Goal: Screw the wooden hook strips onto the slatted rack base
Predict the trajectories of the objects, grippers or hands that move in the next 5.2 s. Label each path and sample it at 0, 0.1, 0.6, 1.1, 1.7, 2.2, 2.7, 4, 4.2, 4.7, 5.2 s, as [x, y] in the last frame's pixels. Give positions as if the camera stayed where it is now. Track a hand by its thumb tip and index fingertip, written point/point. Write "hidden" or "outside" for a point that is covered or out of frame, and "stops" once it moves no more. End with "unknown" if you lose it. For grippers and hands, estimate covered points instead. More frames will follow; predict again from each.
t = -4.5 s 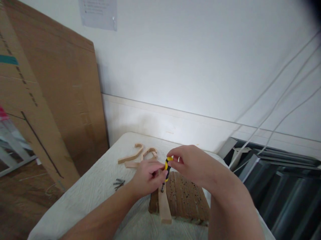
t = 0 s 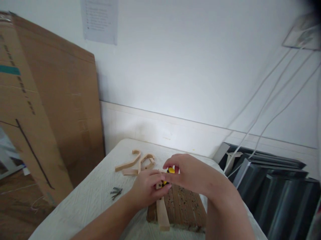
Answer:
left hand: [169, 185]/[168, 185] [166, 182]/[164, 189] [165, 178]/[164, 183] [167, 182]/[164, 183] [167, 182]/[166, 182] [166, 181]/[166, 182] [166, 184]/[164, 183] [165, 182]/[161, 185] [166, 186]/[164, 185] [164, 185]/[161, 190] [164, 182]/[159, 189]
right hand: [166, 174]/[163, 173] [169, 174]/[163, 173] [169, 171]/[166, 174] [167, 170]/[167, 171] [169, 170]/[172, 175] [168, 169]/[172, 174] [168, 169]/[166, 173] [167, 173]/[164, 172] [166, 172]/[168, 171] [168, 173]/[166, 174] [166, 176]/[164, 172]

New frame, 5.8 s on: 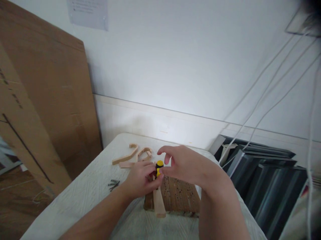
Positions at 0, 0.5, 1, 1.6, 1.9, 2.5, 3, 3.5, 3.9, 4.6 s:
yellow and black screwdriver: [159, 169] [161, 171] [160, 166] [163, 166] [163, 172] [161, 173] [180, 157] [180, 160] [178, 161] [175, 160]
left hand: [160, 174]/[155, 180] [163, 176]/[159, 180] [162, 173]/[160, 177] [162, 174]/[158, 179] [167, 179]/[159, 179] [153, 165]/[156, 173] [156, 165]/[153, 172] [156, 167]/[154, 170] [153, 165]/[154, 168] [140, 167]/[138, 158]
right hand: [164, 167]/[158, 160] [162, 168]/[165, 168] [161, 164]/[160, 166] [165, 163]/[161, 161] [167, 162]/[167, 165] [163, 163]/[163, 167] [195, 156]/[188, 159] [193, 159]/[185, 161] [187, 158]/[183, 161] [183, 157]/[180, 160]

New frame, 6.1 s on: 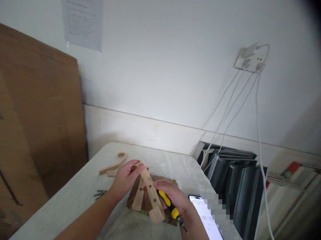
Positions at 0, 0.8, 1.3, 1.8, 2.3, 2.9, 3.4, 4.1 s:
yellow and black screwdriver: [170, 205] [159, 190] [171, 203] [171, 208] [157, 207] [159, 211] [161, 215] [155, 215]
curved wooden hook strip: [150, 190] [160, 175] [141, 196] [160, 196] [153, 194] [152, 189] [155, 193] [150, 195]
left hand: [144, 165]/[144, 168] [150, 184]/[150, 170] [145, 168]/[147, 166] [144, 171]/[147, 165] [144, 174]/[148, 167] [147, 171]/[150, 169] [147, 170]/[151, 170] [145, 171]/[148, 171]
right hand: [152, 185]/[150, 192] [163, 169]/[160, 171] [158, 175]/[154, 190] [158, 185]/[158, 187] [155, 183]/[157, 197] [155, 184]/[154, 180] [156, 189]/[152, 180] [155, 190]/[148, 190]

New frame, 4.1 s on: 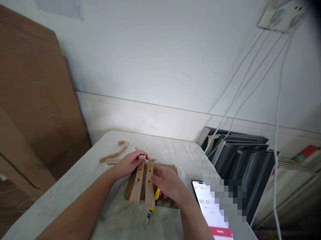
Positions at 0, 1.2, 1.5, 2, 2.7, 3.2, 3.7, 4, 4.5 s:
yellow and black screwdriver: [154, 201] [160, 197] [159, 197] [166, 181] [156, 168] [87, 210] [93, 194] [118, 184] [167, 147]
small dark screw: hidden hidden hidden hidden hidden hidden hidden [97, 181] [140, 155]
left hand: [143, 159]/[147, 159] [148, 161]/[148, 160] [148, 161]/[147, 161] [144, 162]/[146, 154] [104, 166]/[108, 163] [85, 187]/[91, 184] [94, 189]/[97, 191] [92, 182]/[96, 184] [140, 158]/[143, 157]
right hand: [154, 177]/[147, 177] [156, 173]/[149, 171] [156, 173]/[149, 175] [170, 160]/[165, 161] [167, 158]/[163, 162] [89, 219]/[96, 202] [90, 221]/[103, 194] [117, 212]/[128, 182] [156, 147]/[161, 154]

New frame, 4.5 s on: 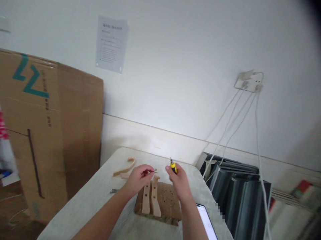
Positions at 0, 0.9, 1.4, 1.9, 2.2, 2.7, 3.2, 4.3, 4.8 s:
yellow and black screwdriver: [174, 167] [166, 182] [168, 179] [165, 180] [172, 177] hidden hidden hidden hidden
small dark screw: [153, 171] [157, 176] [160, 177] [159, 178] [157, 184] stops
left hand: [154, 174]/[155, 174] [157, 168]/[155, 174] [160, 177]/[158, 179] [159, 178]/[159, 180] [157, 184]/[157, 186] stops
right hand: [166, 167]/[169, 172] [162, 180]/[160, 178] [163, 179]/[160, 179] [161, 180]/[159, 180] [166, 179]/[164, 178] unknown

